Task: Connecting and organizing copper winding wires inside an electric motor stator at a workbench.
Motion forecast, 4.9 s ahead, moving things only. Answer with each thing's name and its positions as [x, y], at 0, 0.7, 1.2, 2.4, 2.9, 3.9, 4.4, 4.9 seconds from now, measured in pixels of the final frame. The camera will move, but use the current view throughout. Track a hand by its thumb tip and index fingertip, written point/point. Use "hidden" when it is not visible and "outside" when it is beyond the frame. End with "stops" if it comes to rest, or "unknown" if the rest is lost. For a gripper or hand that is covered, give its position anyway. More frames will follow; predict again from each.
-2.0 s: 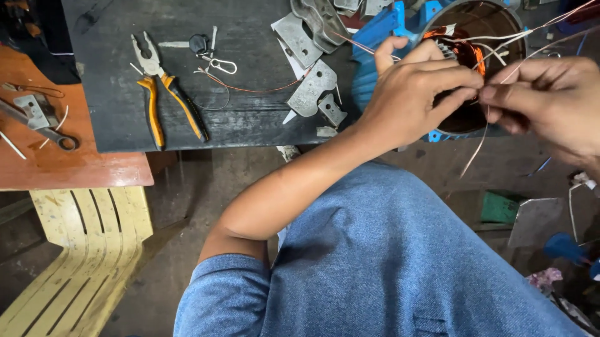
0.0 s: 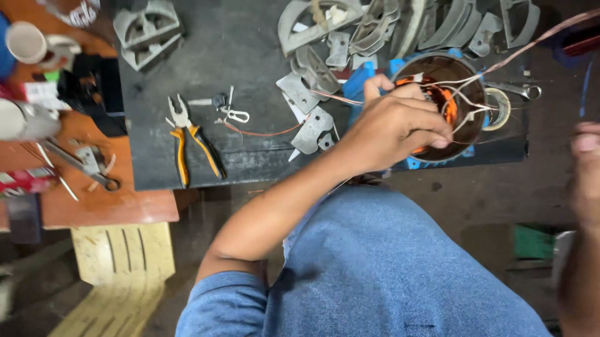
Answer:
copper lead wires with white sleeves: [361, 174] [415, 187] hidden [455, 160] stops
long copper lead wires with white sleeves: hidden [461, 192] [461, 192] [312, 171] [314, 174] [287, 185] stops
twisted copper lead wires with white sleeves: [525, 49] [525, 49] [525, 49] [525, 49] [525, 49] [453, 56] [475, 35] [475, 35]
left hand: [450, 135]/[447, 146] [414, 223]/[412, 220] outside [394, 141]/[390, 143] [392, 168]/[375, 151] [428, 199]/[423, 194] [351, 231]/[340, 214] [365, 199]/[363, 189]
right hand: [591, 142]/[579, 128] [482, 164]/[474, 164] [522, 153]/[517, 147] [447, 200]/[432, 196] [463, 227]/[432, 223] [452, 48]/[447, 50] outside [521, 129]/[511, 117]

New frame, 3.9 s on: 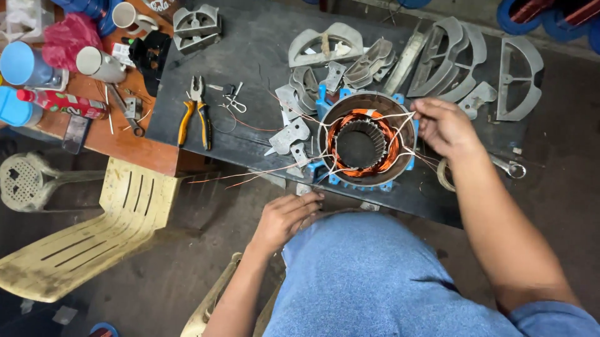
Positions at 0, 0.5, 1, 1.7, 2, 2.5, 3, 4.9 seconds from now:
twisted copper lead wires with white sleeves: [427, 112] [446, 97] stops
short copper lead wires with white sleeves: [428, 161] [428, 161] [420, 172] [425, 167] [423, 166] [422, 164] stops
left hand: [318, 211]/[320, 208] [272, 227]/[267, 208] [308, 211]/[312, 203] [301, 216]/[304, 209] [301, 217]/[304, 211] [295, 210]/[297, 204] [301, 234]/[296, 237] [291, 174]/[286, 150]
right hand: [420, 103]/[416, 104] [576, 145]/[570, 136] [430, 183]/[424, 170] [429, 171]/[427, 168] [427, 167]/[429, 163] [429, 174]/[427, 163] [486, 213]/[481, 224] [362, 248]/[359, 237]

